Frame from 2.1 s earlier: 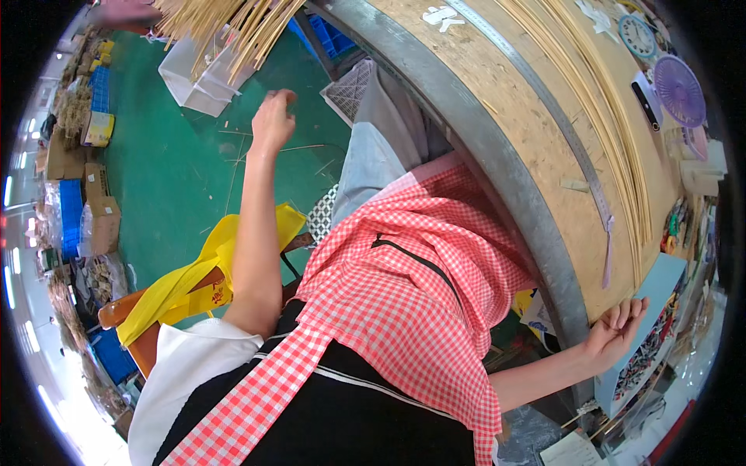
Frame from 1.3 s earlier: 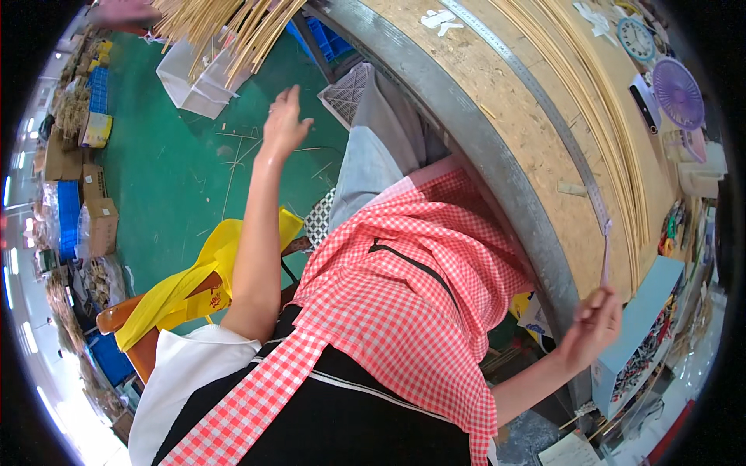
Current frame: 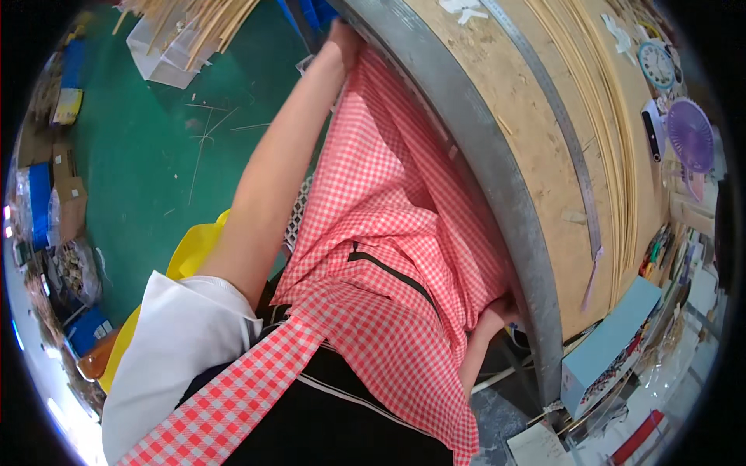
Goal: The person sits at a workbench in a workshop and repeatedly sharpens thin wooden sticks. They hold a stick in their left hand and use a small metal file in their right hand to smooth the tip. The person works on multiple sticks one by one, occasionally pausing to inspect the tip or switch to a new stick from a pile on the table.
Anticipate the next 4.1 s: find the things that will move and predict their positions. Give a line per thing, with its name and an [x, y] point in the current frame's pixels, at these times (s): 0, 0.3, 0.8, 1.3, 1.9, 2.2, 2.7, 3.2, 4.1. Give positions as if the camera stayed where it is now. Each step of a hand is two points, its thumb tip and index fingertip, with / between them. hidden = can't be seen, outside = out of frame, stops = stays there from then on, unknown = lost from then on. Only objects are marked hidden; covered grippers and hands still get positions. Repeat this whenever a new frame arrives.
small bunch of thin bamboo sticks: hidden hidden hidden hidden hidden hidden [617, 164] [636, 213] [438, 188]
left hand: [370, 8]/[378, 7] [323, 32]/[333, 31] [292, 55]/[302, 53] [280, 161]/[280, 162] [302, 114]/[306, 112] [322, 114]/[325, 113] [357, 145]/[361, 136] [490, 256]/[508, 246] [433, 186]/[439, 172]
right hand: [510, 288]/[521, 283] [505, 302]/[511, 292] [487, 316]/[486, 312] [440, 270]/[442, 259] [617, 193]/[623, 187] [630, 193]/[631, 194] [637, 230]/[637, 230] [592, 330]/[586, 330] [514, 310]/[513, 311]

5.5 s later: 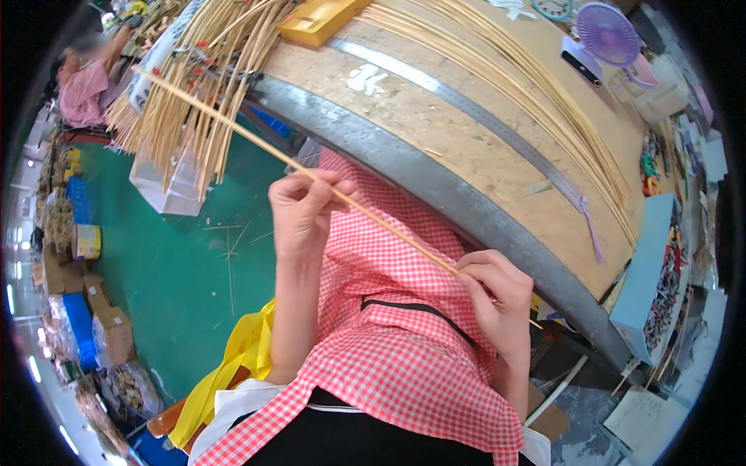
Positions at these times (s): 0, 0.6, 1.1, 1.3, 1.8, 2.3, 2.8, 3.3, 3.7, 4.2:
small bunch of thin bamboo sticks: [332, 190] [344, 203] [343, 198] [349, 199] [336, 175] [347, 185] [352, 170] [602, 111] [591, 129] [582, 125]
left hand: [320, 184]/[331, 176] [325, 186]/[332, 182] [331, 183]/[339, 182] [339, 187]/[345, 181] [359, 196]/[368, 187] [363, 195]/[368, 193] [362, 178]/[365, 163] [540, 155]/[549, 136] [504, 186]/[508, 170] [496, 182]/[502, 173]
right hand: [465, 279]/[466, 275] [579, 166]/[583, 165] [595, 177]/[599, 170] [624, 211]/[627, 210] [462, 262]/[466, 262] [451, 276]/[455, 264] [443, 268]/[446, 261] [632, 85]/[625, 59] [560, 152]/[559, 143] [555, 149]/[562, 141]

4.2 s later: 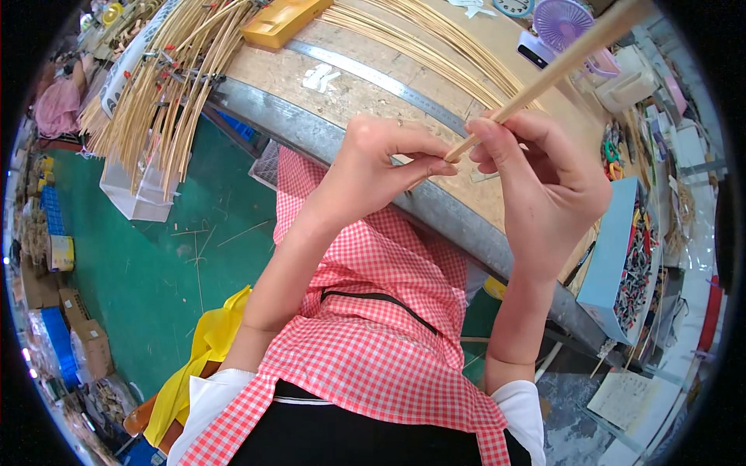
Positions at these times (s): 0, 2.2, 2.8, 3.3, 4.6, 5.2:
small bunch of thin bamboo sticks: [519, 103] [452, 100] [472, 125] [489, 139] [508, 199] [434, 217]
small metal clip: hidden hidden [438, 196] [424, 196] [364, 224] [329, 235]
left hand: [438, 166]/[443, 156] [358, 183]/[367, 184] [372, 195]/[379, 195] [386, 202]/[391, 202] [354, 206]/[362, 191] [380, 232]/[387, 218]
right hand: [486, 123]/[493, 115] [614, 235]/[626, 225] [441, 202]/[438, 180] [430, 200]/[422, 181] [470, 200]/[463, 190] [387, 239]/[386, 215]

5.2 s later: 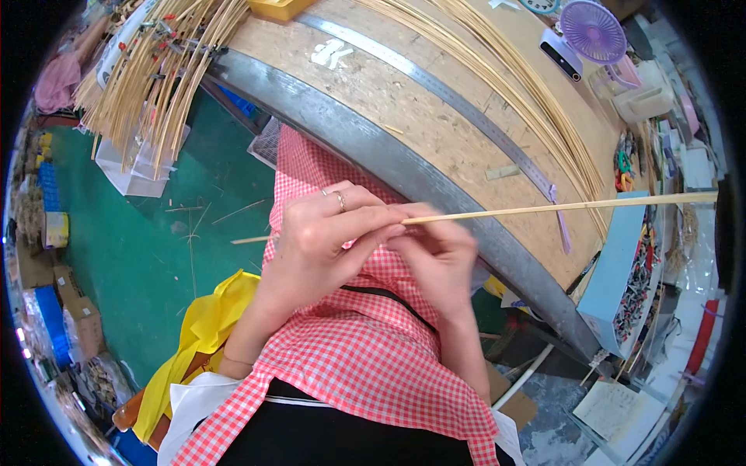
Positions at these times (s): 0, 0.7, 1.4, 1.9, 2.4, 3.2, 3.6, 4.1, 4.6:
small bunch of thin bamboo sticks: [449, 217] [449, 252] [414, 185] [416, 181] [407, 176] [417, 167] [417, 175] [419, 193] [423, 207]
small metal clip: [333, 228] [286, 239] [253, 239] [255, 236] [251, 238] hidden hidden [266, 241] [272, 240]
small metal clip with red and black tips: hidden hidden hidden hidden hidden [469, 203] [463, 196] [420, 211] [423, 223]
left hand: [389, 228]/[399, 214] [409, 248]/[412, 247] [377, 196]/[378, 194] [374, 191]/[377, 192] [370, 188]/[373, 186] [366, 181]/[369, 186] [371, 185]/[377, 187] [391, 198]/[394, 197] [397, 210]/[400, 209]
right hand: [395, 235]/[396, 209] [450, 254]/[455, 243] [620, 291]/[621, 292] [622, 291]/[620, 290] [647, 296]/[645, 294] [477, 211]/[487, 201] [468, 211]/[470, 189] [425, 218]/[424, 204] [451, 211]/[449, 196]

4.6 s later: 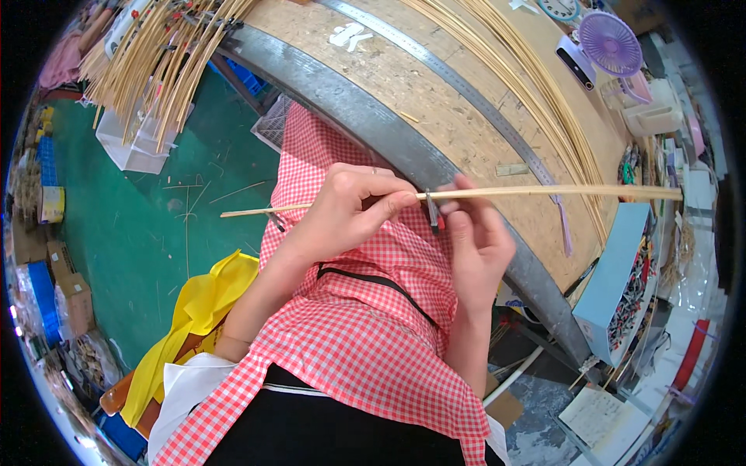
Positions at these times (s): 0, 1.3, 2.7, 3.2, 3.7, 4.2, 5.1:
small bunch of thin bamboo sticks: [434, 196] [413, 224] [406, 185] [394, 181] [384, 188] [374, 193] [378, 205]
small metal clip: [276, 220] [251, 223] hidden hidden [233, 233] [228, 230] [227, 224]
small metal clip: hidden hidden hidden [629, 277] [457, 199] [422, 209] [426, 214]
left hand: [408, 197]/[410, 197] [418, 227]/[423, 215] [380, 193]/[379, 199] [380, 185]/[374, 194] [389, 191]/[390, 187] [397, 196]/[397, 192] [407, 207]/[407, 209]
right hand: [461, 202]/[459, 187] [509, 230]/[506, 223] [611, 310]/[615, 311] [626, 267]/[634, 258] [450, 208]/[455, 178] [418, 220]/[412, 189] [419, 226]/[417, 199]

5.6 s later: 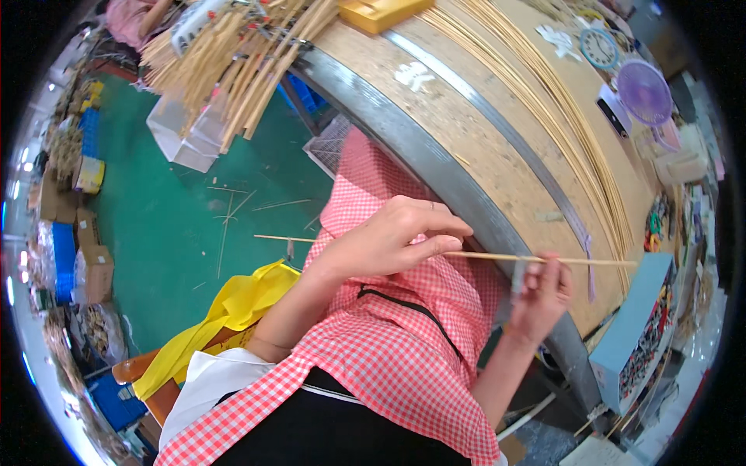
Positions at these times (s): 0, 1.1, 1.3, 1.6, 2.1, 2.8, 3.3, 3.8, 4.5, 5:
small bunch of thin bamboo sticks: [437, 253] [270, 51] [250, 3] [247, 6] hidden hidden hidden hidden hidden hidden
left hand: [456, 244]/[464, 231] [267, 65]/[268, 52] [223, 22]/[230, 10] [217, 12]/outside [440, 186]/[425, 180] [468, 248]/[482, 197] [462, 247]/[480, 197] [462, 247]/[482, 199] [463, 245]/[483, 201] [456, 248]/[478, 204]
right hand: [550, 259]/[543, 255] [630, 301]/[625, 297] [626, 298]/[622, 292] [624, 295]/[620, 286] [597, 273]/[592, 270] [592, 273]/[591, 267] [594, 251]/[599, 243] [578, 202]/[584, 188] [605, 197]/[613, 188] [615, 195]/[614, 189]

